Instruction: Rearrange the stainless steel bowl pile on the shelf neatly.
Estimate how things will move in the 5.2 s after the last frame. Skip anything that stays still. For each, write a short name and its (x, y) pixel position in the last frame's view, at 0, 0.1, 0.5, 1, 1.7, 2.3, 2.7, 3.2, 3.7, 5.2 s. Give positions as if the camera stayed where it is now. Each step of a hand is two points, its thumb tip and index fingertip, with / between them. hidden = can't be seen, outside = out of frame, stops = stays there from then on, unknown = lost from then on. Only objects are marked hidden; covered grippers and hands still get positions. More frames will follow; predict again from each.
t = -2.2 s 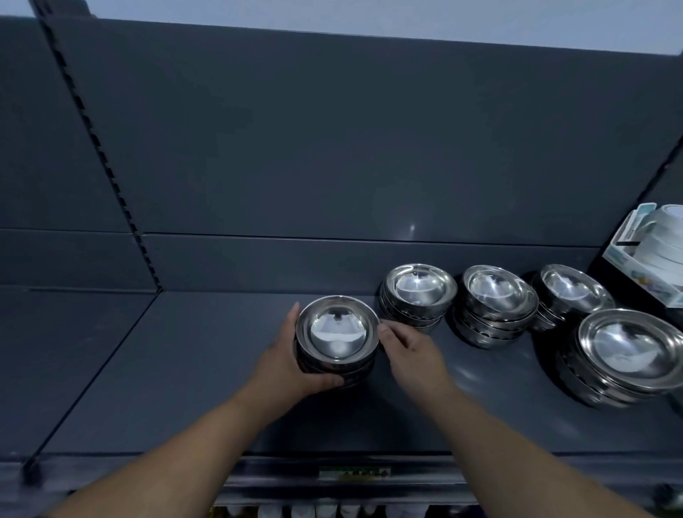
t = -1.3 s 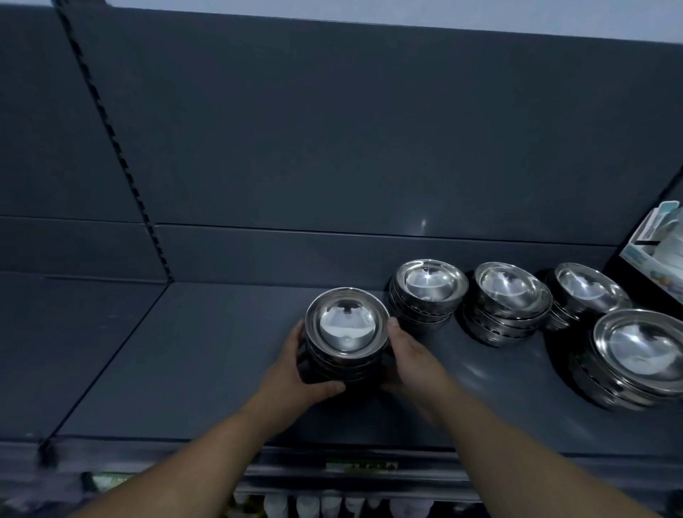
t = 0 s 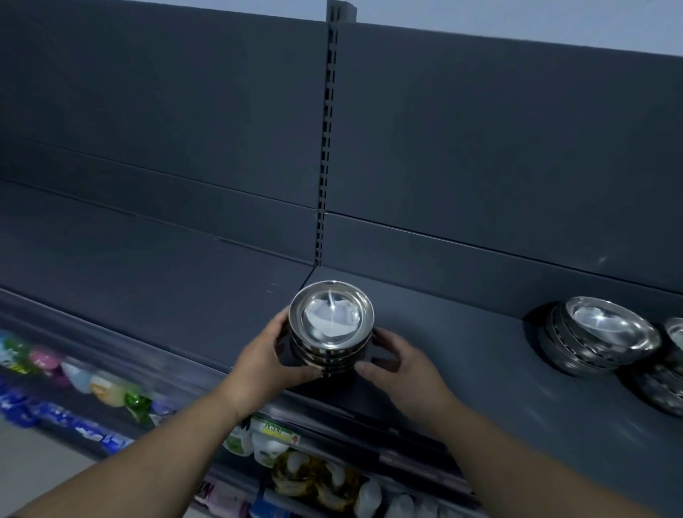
stack of stainless steel bowls: (332, 326) (332, 325) (329, 324) (331, 324) (333, 322) (331, 324) (331, 324) (317, 322) stops
left hand: (323, 377)/(302, 308) (323, 373)/(300, 307) (320, 370)/(300, 310) (331, 363)/(305, 302) (327, 361)/(307, 299) (327, 353)/(304, 290) (327, 374)/(295, 304) (311, 376)/(297, 316) (310, 373)/(295, 307) (308, 360)/(286, 288)
right hand: (355, 365)/(367, 329) (349, 373)/(368, 325) (348, 365)/(366, 317) (347, 365)/(367, 312) (347, 364)/(368, 317) (357, 351)/(372, 305) (354, 369)/(369, 318) (337, 378)/(353, 327) (328, 369)/(346, 323) (320, 365)/(349, 317)

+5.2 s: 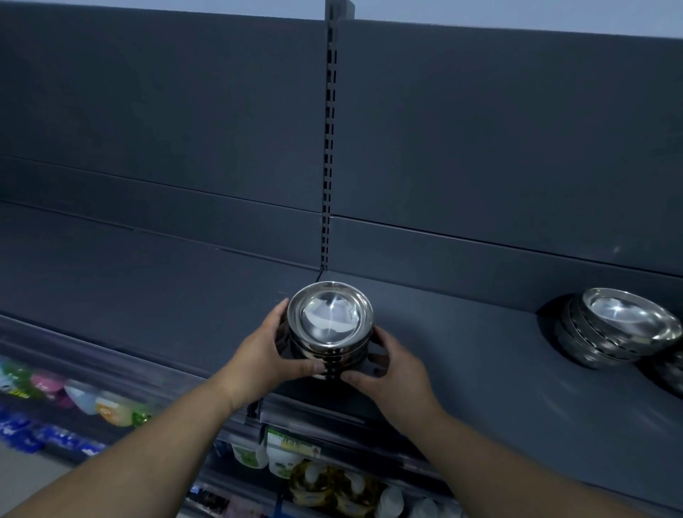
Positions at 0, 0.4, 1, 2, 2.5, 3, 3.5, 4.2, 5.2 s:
stack of stainless steel bowls: (617, 328) (617, 328) (617, 328) (617, 328) (617, 328) (617, 328) (617, 328) (613, 327) (529, 361)
left hand: (328, 373)/(297, 298) (321, 372)/(304, 306) (327, 365)/(305, 304) (307, 312)/(302, 271) (303, 350)/(322, 286) (332, 325)/(345, 252) (570, 438)/(549, 359) (601, 373)/(566, 298) (549, 430)/(484, 345)
right hand: (339, 376)/(364, 323) (341, 377)/(359, 332) (337, 372)/(357, 329) (311, 392)/(371, 326) (296, 374)/(356, 330) (359, 388)/(418, 343) (646, 483)/outside (644, 410)/(666, 367) (552, 431)/(540, 369)

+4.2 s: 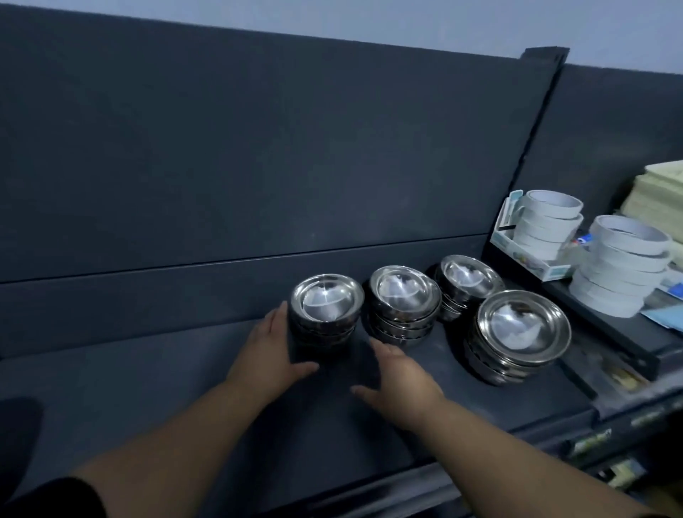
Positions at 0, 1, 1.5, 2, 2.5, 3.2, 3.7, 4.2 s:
stack of stainless steel bowls: (324, 313) (209, 406) (112, 429) (105, 424) (108, 424) (100, 425) (90, 427) (88, 417)
left hand: (318, 365)/(282, 299) (228, 483)/(160, 407) outside/(55, 421) (89, 494)/(49, 410) (93, 500)/(53, 424) (93, 496)/(40, 409) (86, 484)/(25, 402) (84, 495)/(35, 406)
right hand: (350, 387)/(369, 333) (248, 472)/(240, 399) (130, 512)/(156, 424) (127, 483)/(138, 397) (137, 475)/(162, 378) (132, 475)/(152, 375) (102, 476)/(145, 366) (108, 464)/(123, 401)

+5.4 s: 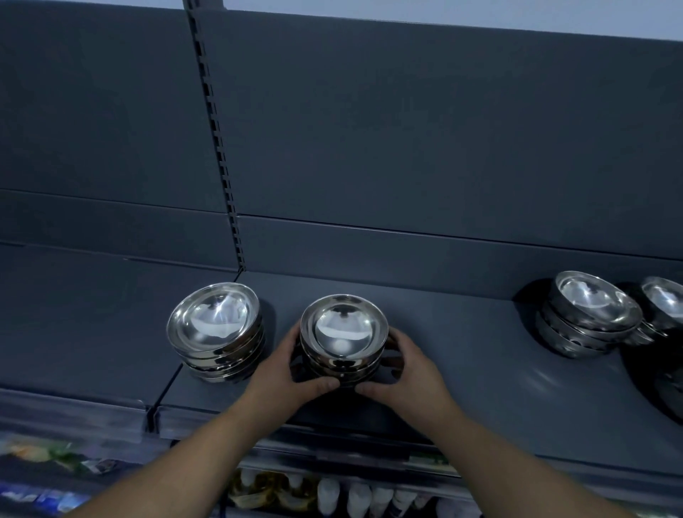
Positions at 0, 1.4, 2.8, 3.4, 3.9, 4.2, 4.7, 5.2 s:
left hand: (335, 382)/(312, 320) (342, 386)/(319, 323) (336, 400)/(308, 334) (326, 406)/(307, 357) (456, 483)/(414, 421) outside/(560, 448) (580, 392)/(545, 339) (562, 355)/(535, 298)
right hand: (355, 390)/(376, 326) (356, 391)/(378, 332) (364, 402)/(380, 340) (372, 400)/(392, 358) (542, 489)/(545, 431) outside (646, 437)/(655, 389) (576, 361)/(617, 321)

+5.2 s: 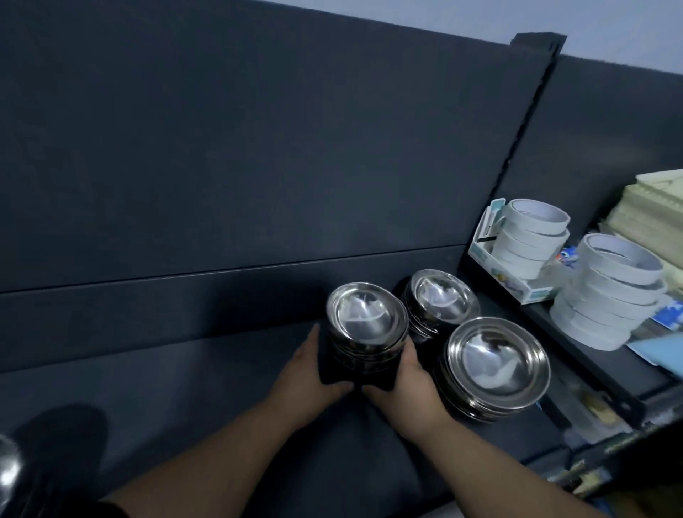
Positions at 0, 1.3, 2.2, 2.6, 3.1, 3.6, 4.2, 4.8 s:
stack of stainless steel bowls: (366, 330) (183, 463) (172, 478) (169, 482) (176, 478) (186, 471) (185, 470) (192, 465)
left hand: (349, 386)/(323, 321) outside/(145, 474) outside/(131, 467) outside/(102, 431) outside/(109, 416) outside/(134, 431) outside/(110, 422) outside/(103, 440)
right hand: (362, 388)/(397, 327) outside/(242, 439) outside/(231, 417) outside/(215, 407) outside/(226, 431) outside/(248, 410) (243, 499)/(245, 410) (247, 516)/(261, 406)

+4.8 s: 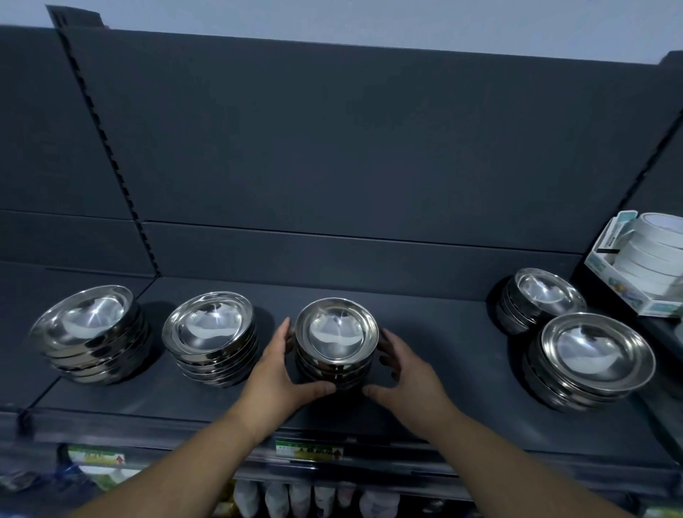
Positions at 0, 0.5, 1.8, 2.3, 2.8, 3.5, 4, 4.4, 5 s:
left hand: (335, 389)/(289, 315) (326, 384)/(289, 324) (335, 382)/(305, 321) (327, 381)/(303, 320) (335, 389)/(293, 326) (330, 385)/(294, 318) (329, 382)/(288, 306) (366, 380)/(344, 303) (573, 438)/(525, 361)
right hand: (362, 391)/(378, 328) (356, 397)/(386, 331) (353, 388)/(360, 325) (352, 393)/(363, 335) (345, 385)/(371, 328) (345, 389)/(359, 337) (345, 387)/(363, 322) (405, 395)/(426, 362) (629, 447)/(645, 407)

